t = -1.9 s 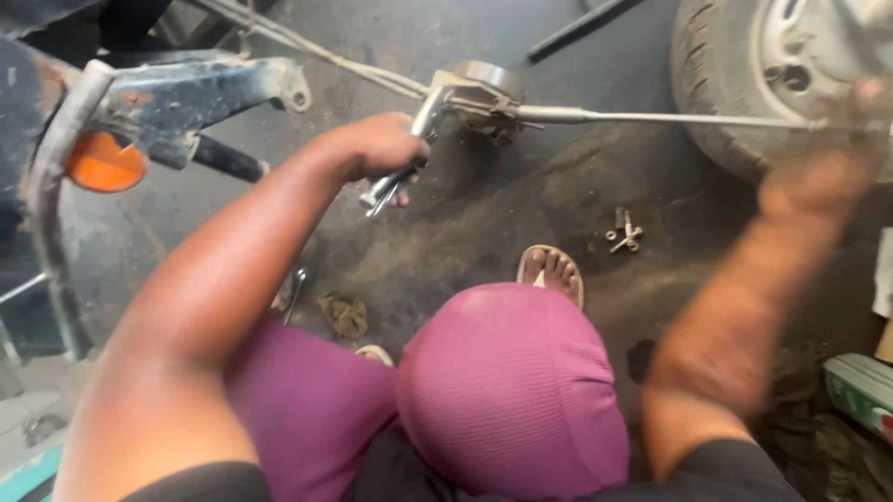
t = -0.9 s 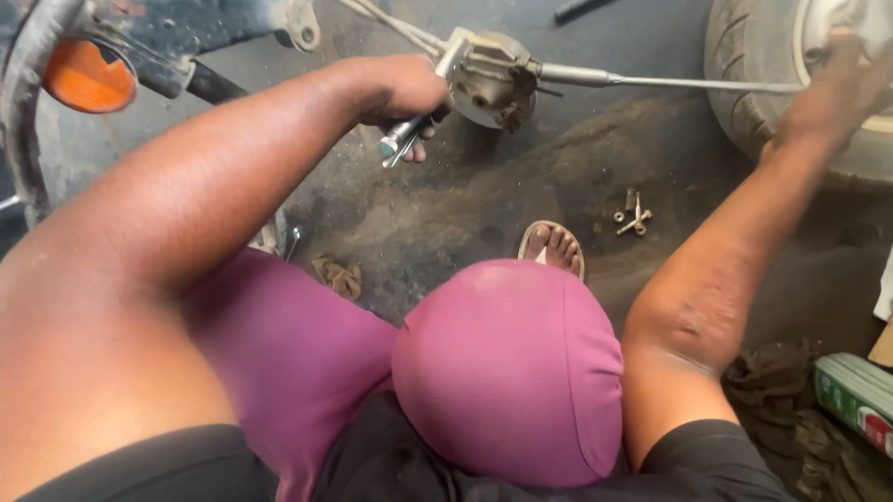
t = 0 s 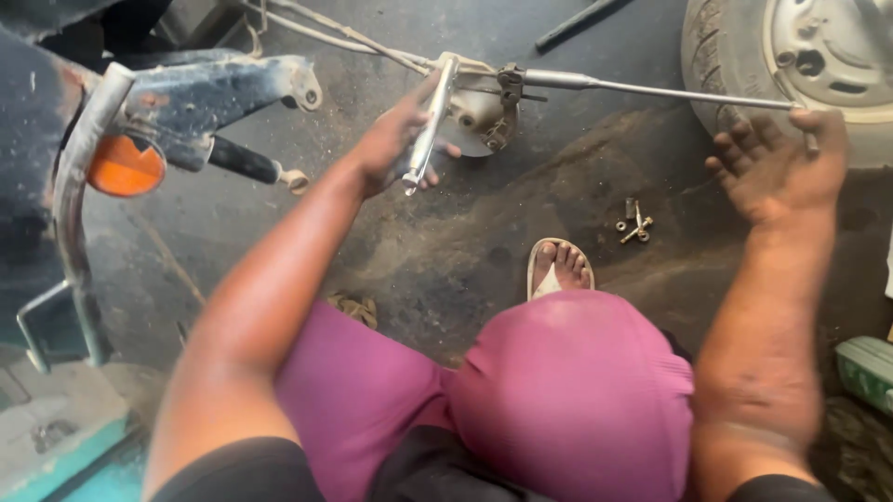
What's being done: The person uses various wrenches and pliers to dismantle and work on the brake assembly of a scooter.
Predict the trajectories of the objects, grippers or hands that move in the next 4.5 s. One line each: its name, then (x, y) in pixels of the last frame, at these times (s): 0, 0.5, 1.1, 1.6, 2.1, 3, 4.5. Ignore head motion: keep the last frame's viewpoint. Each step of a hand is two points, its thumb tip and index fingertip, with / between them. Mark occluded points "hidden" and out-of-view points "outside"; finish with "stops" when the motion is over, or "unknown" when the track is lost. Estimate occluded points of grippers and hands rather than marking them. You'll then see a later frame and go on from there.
silver T-handle socket wrench: (663, 92) (674, 111) (639, 121) (661, 89) (637, 140) (532, 165) (583, 167)
silver locking pliers: (431, 123) (412, 74) (446, 29) (422, 76) (446, 79) (323, 65) (409, 131)
round metal drum brake plate with cables: (481, 112) (459, 100) (458, 119) (440, 172) (455, 148) (411, 140) (476, 116)
left hand: (421, 117)/(434, 75) (446, 80)/(442, 69) outside (430, 0)/(437, 35) (463, 37)/(465, 55) (359, 60)/(365, 71) (701, 289)/(675, 221)
right hand: (804, 118)/(765, 117) (808, 134)/(760, 130) (734, 173)/(754, 130) (829, 70)/(801, 83) (764, 184)/(747, 162) (621, 209)/(628, 176) (675, 246)/(662, 209)

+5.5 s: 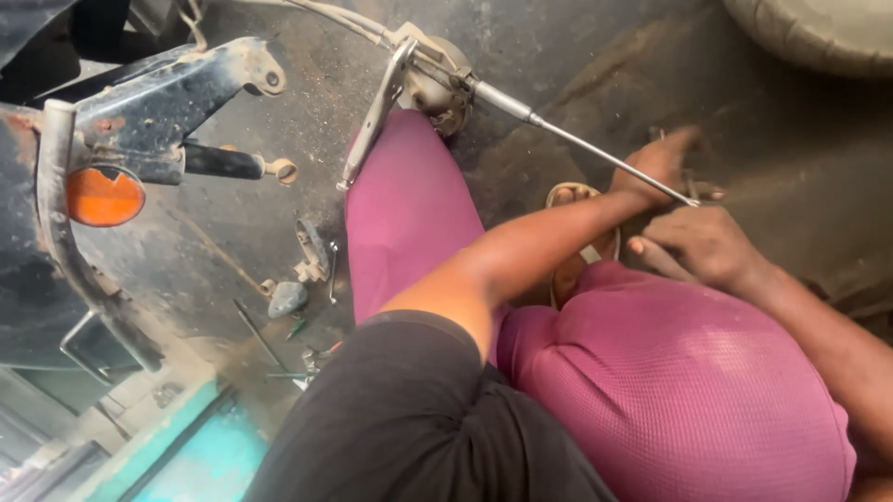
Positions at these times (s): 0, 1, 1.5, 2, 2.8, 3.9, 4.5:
silver T-handle socket wrench: (586, 145) (577, 160) (581, 145) (582, 151) outside outside outside
silver locking pliers: (377, 114) (377, 114) (377, 114) (377, 114) (357, 50) (353, 90) (357, 96)
round metal drum brake plate with cables: (435, 86) (435, 86) (435, 86) (435, 86) (404, 17) (383, 53) (390, 40)
left hand: (701, 182)/(702, 165) (696, 230)/(698, 233) (695, 233)/(711, 214) (468, 138)/(450, 127) outside/(386, 31) (390, 96)/(393, 89) (395, 109)/(395, 104)
right hand: (642, 249)/(654, 248) (737, 162)/(717, 178) (713, 174)/(692, 188) (704, 180)/(730, 142) outside outside outside

